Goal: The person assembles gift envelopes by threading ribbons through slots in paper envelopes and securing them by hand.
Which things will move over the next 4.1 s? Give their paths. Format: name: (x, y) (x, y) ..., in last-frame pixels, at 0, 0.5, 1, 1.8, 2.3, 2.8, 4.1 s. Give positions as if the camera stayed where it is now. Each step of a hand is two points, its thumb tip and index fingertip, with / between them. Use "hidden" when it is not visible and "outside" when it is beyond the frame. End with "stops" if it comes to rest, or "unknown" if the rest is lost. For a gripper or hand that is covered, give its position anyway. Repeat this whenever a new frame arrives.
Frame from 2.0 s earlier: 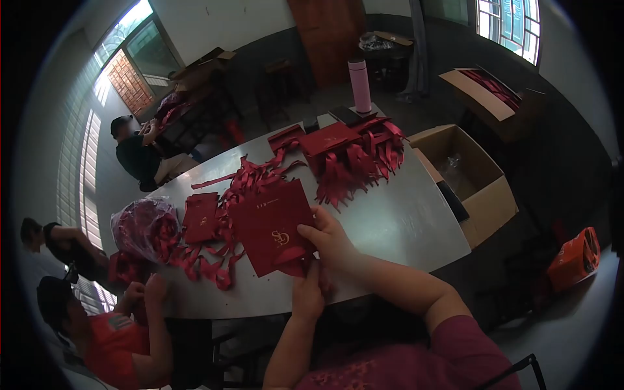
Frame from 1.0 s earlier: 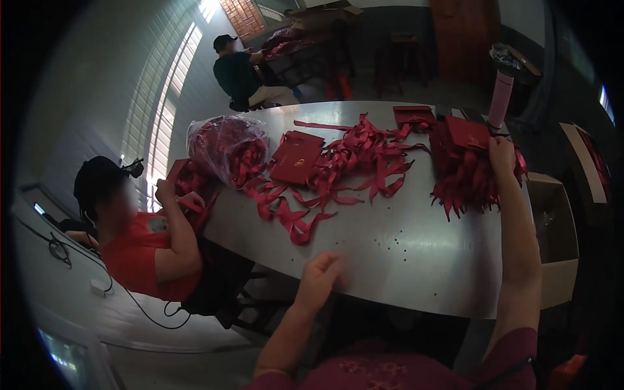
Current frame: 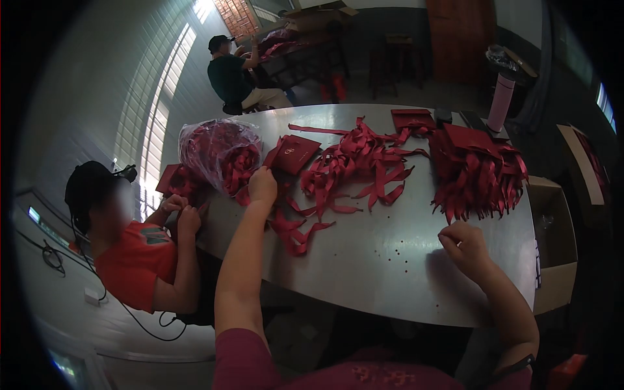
red paper gift bag with gold logo: (292, 155) (300, 154) (394, 225) (388, 265) (388, 254) (383, 267) (388, 279)
left hand: (269, 170)/(268, 172) (258, 167)/(268, 165) (348, 247)/(359, 240) (358, 283)/(358, 260) (372, 258)/(355, 239) (365, 259)/(356, 256) (370, 276)/(371, 249)
right hand: (444, 239)/(444, 237) (448, 253)/(448, 249) (417, 239)/(440, 202) (419, 274)/(423, 234) (408, 266)/(422, 225) (394, 249)/(401, 223) (416, 219)/(410, 216)

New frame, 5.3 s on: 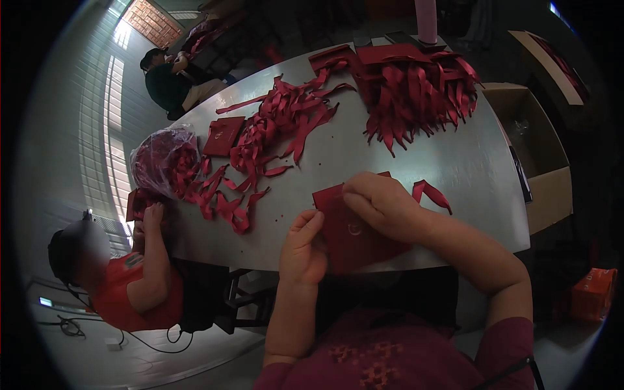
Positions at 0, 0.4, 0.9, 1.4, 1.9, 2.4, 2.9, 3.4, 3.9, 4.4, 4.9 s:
red paper gift bag with gold logo: (362, 223) (361, 223) (359, 230) (357, 226) (360, 230) (367, 241) (363, 240) (367, 237) (364, 226) (370, 225) (375, 226)
red satin ribbon: (419, 190) (418, 188) (417, 192) (417, 191) (423, 213) (389, 229) (343, 223) (352, 218) (346, 216) (386, 236) (352, 218)
left hand: (317, 216)/(317, 209) (317, 215)/(317, 206) (314, 219)/(320, 211) (319, 217)/(321, 210) (326, 224)/(326, 216) (331, 222)/(335, 220) (272, 218)/(271, 219) (333, 240)/(326, 244) (343, 220)/(323, 225) (324, 226)/(323, 219) (346, 234)/(337, 232)
right hand: (350, 196)/(350, 194) (351, 208)/(356, 209) (348, 217)/(352, 217) (346, 219)/(349, 217) (340, 225)/(349, 224) (360, 218)/(361, 223) (373, 228)/(365, 230) (364, 230)/(351, 223) (386, 227)/(370, 220) (402, 241)/(391, 236) (369, 220)/(373, 212)

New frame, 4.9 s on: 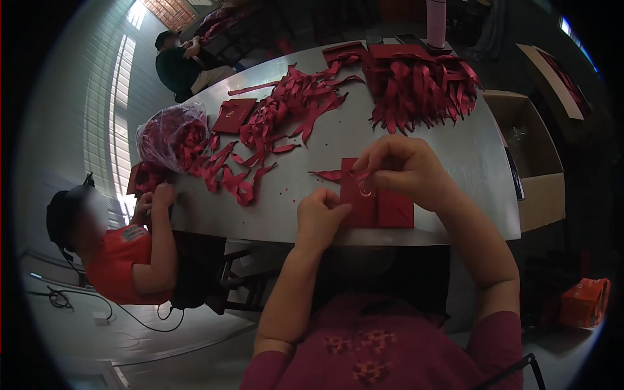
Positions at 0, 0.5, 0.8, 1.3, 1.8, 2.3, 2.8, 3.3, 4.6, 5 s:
red paper gift bag with gold logo: (376, 195) (362, 180) (357, 181) (354, 177) (356, 173) (357, 171) (357, 168) (367, 165) (355, 177) (353, 177)
red satin ribbon: (358, 178) (341, 175) (340, 178) (339, 177) (341, 175) (341, 173) (343, 170) (354, 170) (349, 172) (343, 185)
left hand: (348, 207)/(339, 205) (335, 196)/(333, 191) (332, 201)/(333, 198) (330, 199)/(330, 194) (331, 202)/(331, 193) (332, 200)/(333, 186) (332, 200)/(333, 190) (344, 200)/(342, 193) (329, 212)/(332, 203) (325, 215)/(324, 213)
right hand: (372, 181)/(376, 174) (357, 203)/(354, 195) (359, 205)/(354, 200) (357, 205)/(359, 202) (352, 202)/(358, 201) (352, 200)/(356, 201) (351, 200)/(359, 201) (352, 206)/(360, 206) (354, 180)/(353, 173) (366, 160)/(359, 154)

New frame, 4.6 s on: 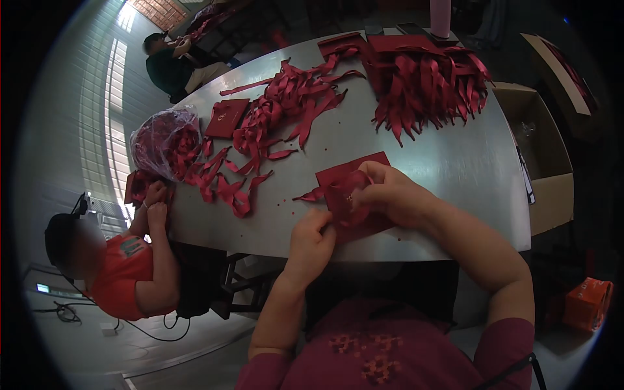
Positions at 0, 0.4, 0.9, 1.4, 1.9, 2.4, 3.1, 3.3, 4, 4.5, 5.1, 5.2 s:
red paper gift bag with gold logo: (358, 198) (357, 198) (356, 198) (359, 198) (354, 202) (347, 202) (289, 207) (286, 210) (282, 210) (286, 209) stops
red satin ribbon: (351, 185) (345, 199) (346, 194) (340, 196) (318, 197) (312, 202) (261, 207) (262, 209) (256, 211) (255, 215) (251, 225) (251, 225)
left hand: (330, 227)/(333, 218) (326, 230)/(325, 228) (297, 225)/(294, 223) (289, 210)/(288, 209) (285, 217)/(285, 212) (285, 218)/(283, 217) (241, 229)/(238, 230) (241, 229)/(238, 230) (242, 231)/(239, 231) (234, 231)/(231, 231) (229, 239)/(226, 239) (230, 239)/(227, 240)
right hand: (357, 197)/(356, 187) (370, 173)/(362, 163) (355, 193)/(343, 174) (354, 183)/(340, 175) (362, 160)/(339, 170) (359, 145)/(327, 170) (300, 153)/(273, 178) (299, 152)/(270, 177) (292, 154)/(263, 180) (295, 155)/(269, 179) (304, 154)/(278, 175) (303, 158)/(278, 179)

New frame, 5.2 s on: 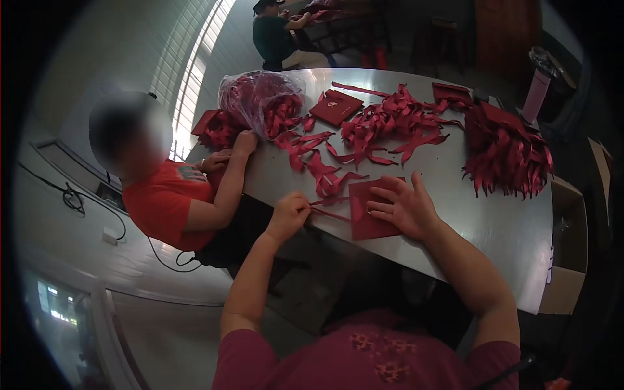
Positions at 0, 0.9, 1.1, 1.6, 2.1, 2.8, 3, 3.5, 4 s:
red paper gift bag with gold logo: (378, 209) (359, 184) (387, 224) (409, 243) (441, 229) (445, 233) (445, 233) (453, 231) (458, 231)
red satin ribbon: (331, 207) (326, 178) (344, 185) (361, 196) (409, 216) (400, 224) (401, 221) (409, 196) (409, 196)
red satin ribbon: hidden hidden hidden hidden (417, 141) (415, 140) (430, 151) (470, 198) (519, 252)
left hand: (310, 210)/(308, 210) (309, 185)/(306, 185) (315, 181)/(315, 182) (343, 178)/(340, 179) (417, 226)/(416, 217) (390, 224)/(389, 223) (393, 224)/(394, 221) (425, 222)/(419, 214) (431, 218)/(435, 206)
right hand: (415, 172)/(382, 179) (394, 201)/(392, 183) (410, 187)/(400, 181) (418, 202)/(406, 200) (437, 168)/(435, 167) (383, 180)/(381, 179) (454, 130)/(458, 131) (473, 189)/(478, 187) (445, 218)/(444, 217)

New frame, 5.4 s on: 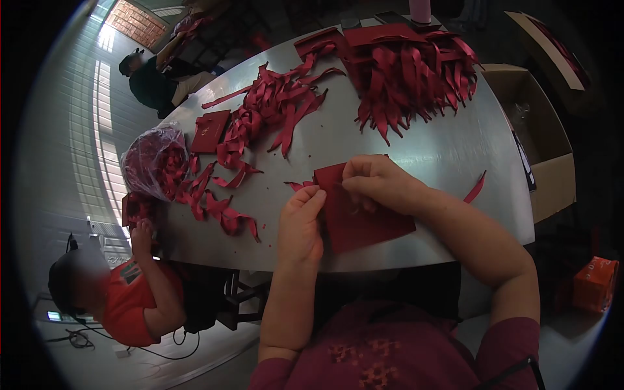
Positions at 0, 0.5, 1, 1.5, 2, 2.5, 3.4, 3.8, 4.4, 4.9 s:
red paper gift bag with gold logo: (364, 205) (358, 205) (354, 206) (360, 208) (363, 209) (348, 218) (351, 222) (351, 222) (351, 222) (376, 205)
red satin ribbon: (301, 186) (303, 192) (302, 192) (308, 190) (314, 179) (305, 178) (310, 172) (310, 172) (313, 171) (315, 170)
red satin ribbon: (473, 192) (474, 190) (469, 185) (467, 188) (471, 189) (337, 209) (319, 208) (331, 218) (315, 217) (338, 195)
left hand: (320, 190)/(324, 184) (316, 193)/(320, 188) (317, 196)/(319, 192) (321, 200)/(326, 198) (325, 205)/(329, 196) (302, 213)/(298, 207) (341, 240)/(334, 247) (326, 243)/(328, 241) (321, 210)/(321, 207) (344, 236)/(341, 228)
right hand: (346, 184)/(349, 187) (343, 194)/(346, 195) (340, 203)/(346, 200) (342, 199)/(350, 193) (340, 196)/(339, 198) (351, 215)/(348, 215) (327, 197)/(325, 193) (333, 191)/(337, 187) (309, 211)/(306, 189) (363, 207)/(361, 199)

